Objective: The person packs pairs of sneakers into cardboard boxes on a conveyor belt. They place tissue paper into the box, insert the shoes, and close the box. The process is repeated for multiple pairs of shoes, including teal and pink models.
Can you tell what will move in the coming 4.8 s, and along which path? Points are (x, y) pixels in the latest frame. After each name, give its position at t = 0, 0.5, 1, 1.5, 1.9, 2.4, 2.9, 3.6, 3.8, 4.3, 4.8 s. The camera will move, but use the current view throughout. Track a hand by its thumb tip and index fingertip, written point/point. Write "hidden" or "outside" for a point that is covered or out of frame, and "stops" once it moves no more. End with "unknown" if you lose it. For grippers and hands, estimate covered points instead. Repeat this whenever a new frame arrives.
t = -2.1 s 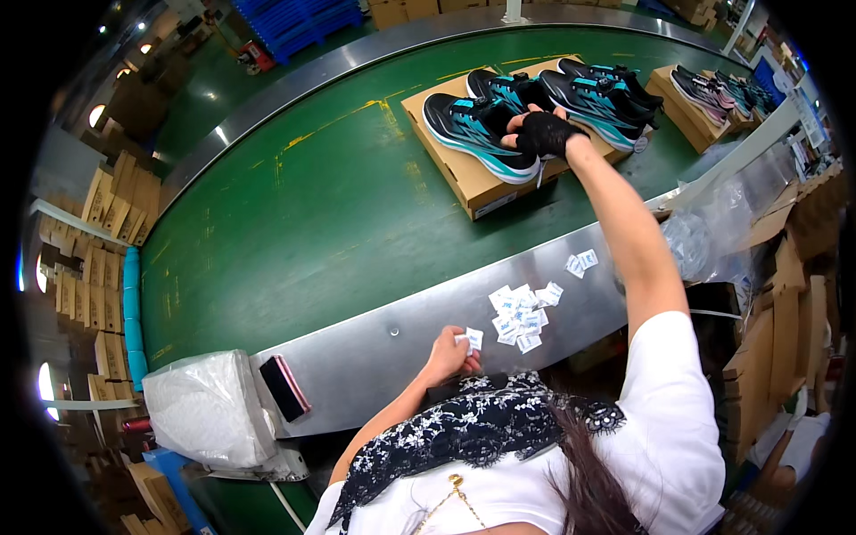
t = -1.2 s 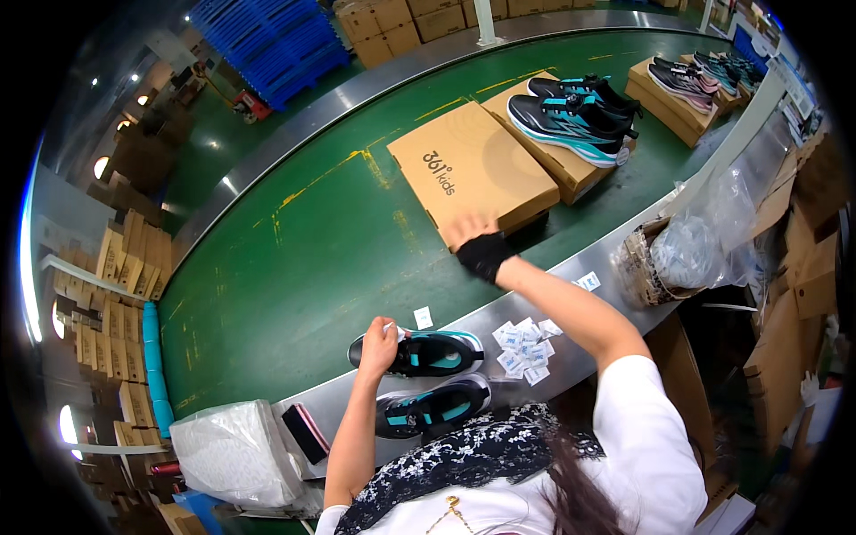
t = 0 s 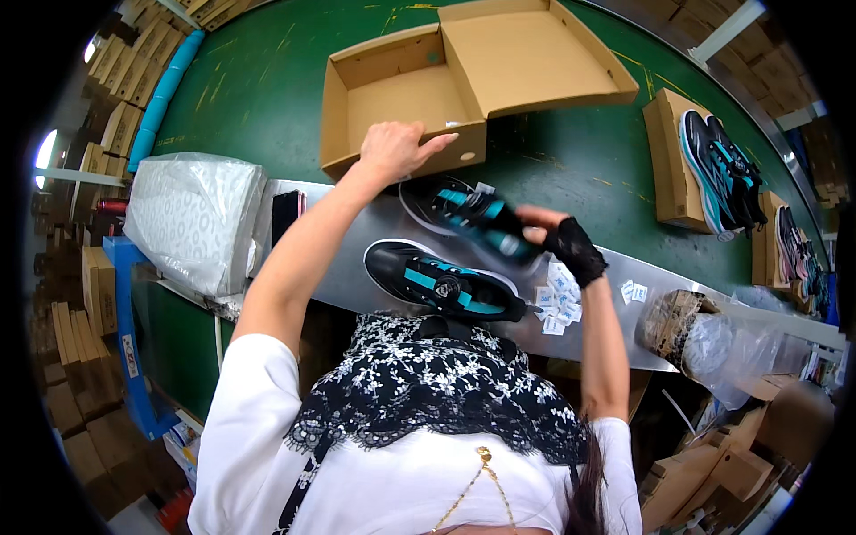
black and teal sneaker: (444, 282) (444, 282) (444, 282) (444, 282) (444, 282) (444, 282) (444, 282) (444, 282) (444, 282) (519, 323) (666, 141)
black and teal sneaker: (471, 218) (593, 265) stops
361 kids cardboard shoebox: (448, 94) (441, 93) (498, 105) (503, 108) (536, 140) (541, 140) (499, 157) stops
white patterned tissue sheet: hidden hidden hidden hidden (231, 232) (233, 229) (386, 167) (551, 211) (559, 207) (536, 126) (493, 103)
small white desiccant packet: (483, 190) (480, 201) hidden hidden hidden (466, 273) stops
left hand: (450, 140)/(418, 143) (445, 173)/(410, 162) (424, 181)/(400, 169) (435, 181)/(427, 161) (266, 223)/(259, 218) (195, 219)/(194, 230) (534, 100)/(523, 79) (375, 166)/(344, 129) (393, 262)/(380, 216) (363, 106)/(365, 108) (373, 127)/(377, 126)
right hand: (529, 234)/(521, 215) (483, 210)/(479, 186) (626, 257)/(633, 259) (606, 281)/(608, 285) (481, 252)/(487, 234) (478, 220)/(497, 194) (522, 137)/(534, 127) (716, 276)/(711, 266) (615, 334)/(628, 313) (557, 350)/(588, 311) (694, 194)/(683, 177)

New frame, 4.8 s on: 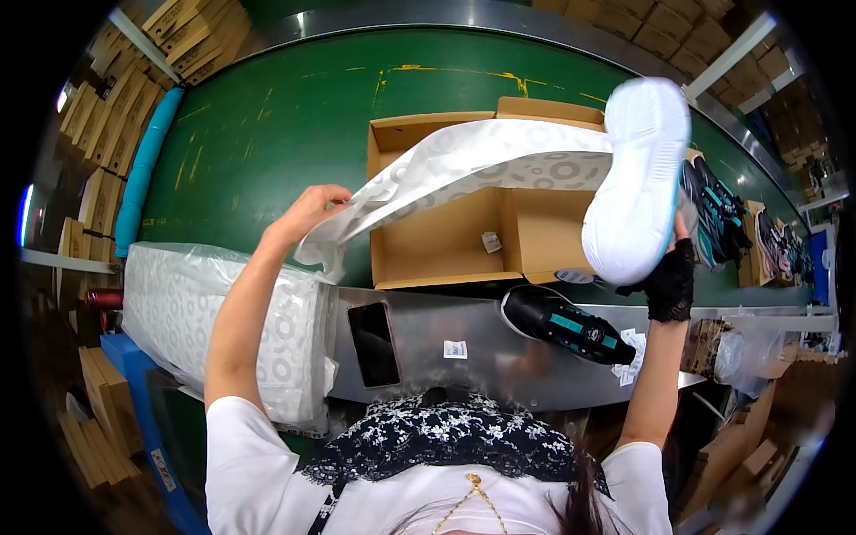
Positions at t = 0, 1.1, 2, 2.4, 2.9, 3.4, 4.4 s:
black and teal sneaker: (639, 181) (586, 159) (396, 250) (394, 208) hidden hidden hidden
black and teal sneaker: (567, 325) (567, 325) (567, 325) (567, 325) (567, 325) (567, 325) (421, 241)
white patterned tissue sheet: (461, 160) (435, 183) (471, 172) (489, 186) (480, 198) (464, 198) (446, 144)
left hand: (347, 213)/(351, 208) (314, 229)/(322, 228) (277, 120)/(319, 122) (383, 211)/(363, 200) (370, 247)/(366, 245) (414, 256)/(408, 223) (398, 313)/(372, 263)
right hand: (672, 230)/(659, 213) (634, 199)/(616, 183) (423, 201)/(428, 216) (425, 203)/(431, 206) (405, 201)/(401, 209) (556, 297)/(574, 268) (501, 189)/(511, 155)

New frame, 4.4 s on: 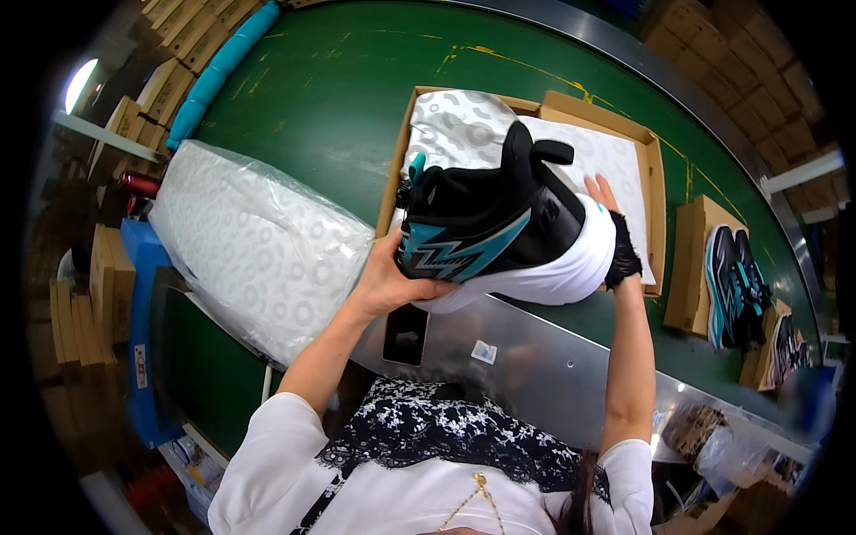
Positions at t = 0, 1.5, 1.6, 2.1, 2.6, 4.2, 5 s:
361 kids cardboard shoebox: (528, 187) (516, 185) (513, 179) (324, 219) (215, 393) hidden hidden
black and teal sneaker: (724, 288) (724, 288) (724, 288) (724, 288) (724, 288) (581, 391) (551, 420)
black and teal sneaker: (750, 284) (750, 284) (750, 284) (750, 284) (750, 284) (633, 369) (603, 389)
small white desiccant packet: (484, 352) (484, 352) (484, 352) (484, 352) (498, 343) (585, 324) hidden
left hand: (449, 289)/(439, 232) (447, 193)/(443, 196) (437, 174)/(461, 181) (231, 286)/(252, 262) (252, 318)/(268, 304) (595, 319)/(605, 300) (652, 326)/(670, 308)
right hand: (573, 206)/(590, 179) (579, 288)/(569, 253) (583, 280)/(572, 238) (503, 331)/(514, 301) (494, 344)/(502, 340) (591, 437)/(611, 416) (690, 374)/(720, 354)

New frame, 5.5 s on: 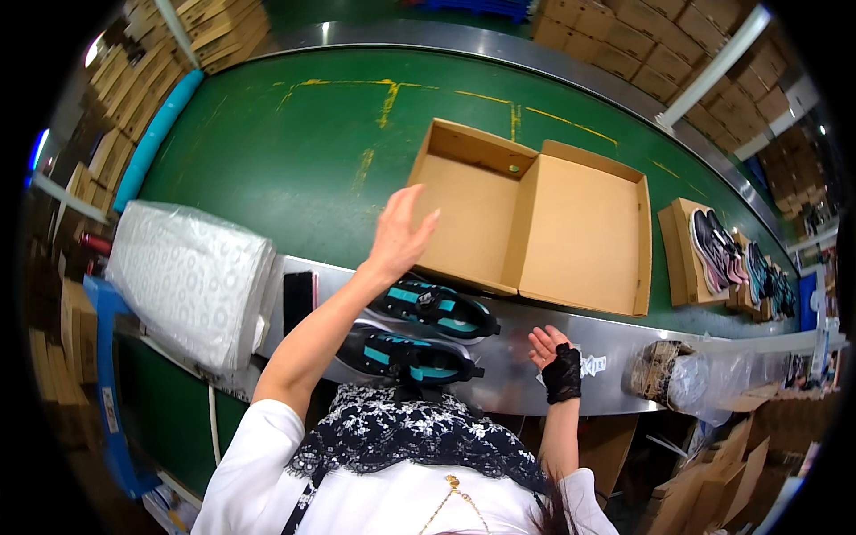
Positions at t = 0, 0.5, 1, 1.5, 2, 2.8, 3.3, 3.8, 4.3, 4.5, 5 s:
black and teal sneaker: (408, 357) (408, 357) (408, 357) (408, 357) (408, 357) (408, 357) (408, 357) (408, 357) (381, 290) (508, 170) hidden
white patterned tissue sheet: hidden hidden (196, 280) (192, 269) (392, 164) (449, 210) (492, 223) (500, 178) (499, 185) (476, 172) (519, 172)
left hand: (439, 223)/(430, 192) outside (212, 313)/(203, 319) (138, 249)/(143, 248) (467, 247)/(471, 206) (383, 289)/(393, 241) (365, 269)/(371, 211) (350, 187)/(344, 190) (357, 200)/(359, 195) (358, 192)/(358, 191) (456, 227)/(459, 196)
right hand: (560, 330)/(550, 327) (515, 329)/(514, 323) (518, 335)/(523, 328) (517, 325)/(526, 313) (582, 224)/(583, 219) (578, 177)/(578, 181) (679, 276)/(671, 275) (558, 347)/(579, 328) (448, 351)/(467, 337) (498, 229)/(508, 240) (470, 262)/(484, 237)

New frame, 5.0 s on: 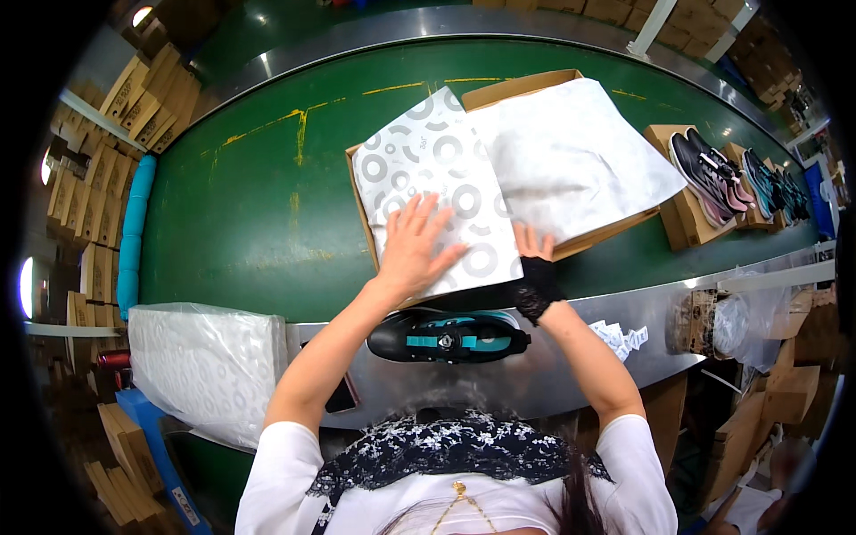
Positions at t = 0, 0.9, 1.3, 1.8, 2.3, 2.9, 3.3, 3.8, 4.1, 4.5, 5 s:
black and teal sneaker: (448, 337) (431, 320) (417, 192) (490, 189) hidden hidden hidden hidden hidden hidden hidden
361 kids cardboard shoebox: (502, 194) (502, 194) (502, 194) (515, 186) (444, 212) (274, 314) (218, 460) (225, 495) (232, 520) outside outside
white patterned tissue sheet: (508, 174) (477, 205) (477, 205) (477, 205) hidden hidden hidden hidden hidden hidden hidden
black and pink sneaker: (700, 178) (700, 178) (700, 178) (700, 178) (700, 178) (700, 178) (700, 178) (700, 178) (700, 178) (700, 178) (614, 239)
black and pink sneaker: (720, 170) (720, 170) (720, 170) (720, 170) (720, 170) (720, 170) (720, 170) (720, 170) (720, 170) (720, 170) (642, 199)
361 kids cardboard shoebox: (686, 197) (686, 197) (686, 197) (686, 197) (686, 197) (686, 197) (686, 197) (686, 197) (685, 187) (632, 201) (632, 201)
left hand: (456, 246)/(449, 211) (411, 356)/(398, 310) (402, 202)/(404, 198) (385, 224)/(398, 223) (389, 230)/(393, 238) (224, 351)/(244, 326) (233, 486)/(254, 470) (426, 324)/(438, 321) (434, 354)/(440, 352) (458, 352)/(457, 351) (459, 328)/(459, 320)
right hand: (482, 275)/(489, 242) (516, 306)/(500, 287) (532, 321)/(527, 302) (564, 249)/(564, 246) (543, 284)/(520, 246) (488, 302)/(482, 267) (499, 340)/(499, 306) (601, 249)/(604, 247) (665, 215)/(661, 225) (643, 279)/(652, 251) (647, 260)/(644, 234)

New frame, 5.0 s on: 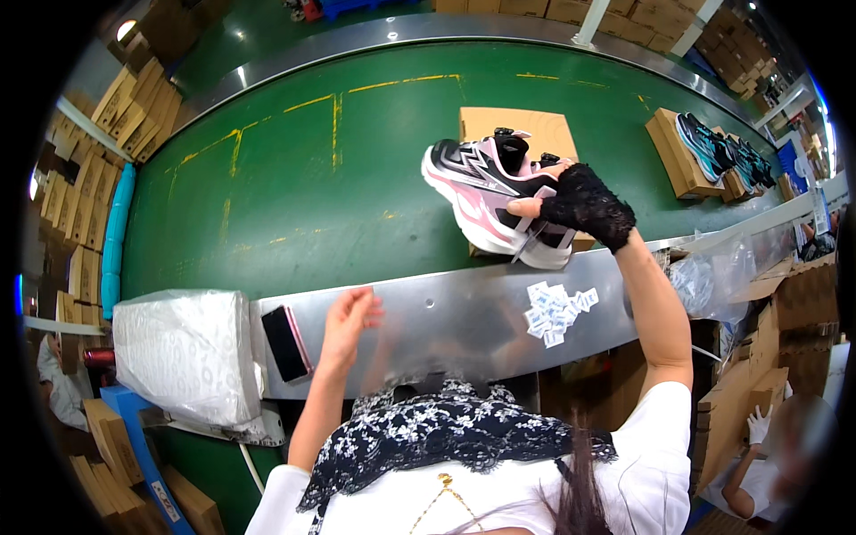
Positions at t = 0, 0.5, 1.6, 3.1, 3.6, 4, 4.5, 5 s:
black and pink sneaker: (488, 203) (391, 366) (396, 366) (396, 366) (396, 366) (400, 368) (380, 271) (529, 189)
black and pink sneaker: (524, 167) (385, 319) (418, 318) stops
white patterned tissue sheet: hidden hidden hidden (305, 251) (491, 211) (450, 146) (475, 143) (431, 180)
small white desiccant packet: (590, 297) (590, 297) (606, 304) hidden hidden hidden hidden hidden
left hand: (366, 294)/(371, 290) (407, 295)/(396, 297) (323, 273)/(316, 259) (400, 211)/(402, 200) (342, 245)/(330, 210) (350, 246)/(339, 235) (339, 241)/(342, 229) (304, 220)/(300, 215)
right hand: (514, 216)/(519, 196) (426, 329)/(424, 302) (599, 302)/(601, 303) (428, 225)/(439, 207) (655, 214)/(650, 217) (476, 365)/(478, 347) (494, 336)/(495, 311) (553, 215)/(545, 229)

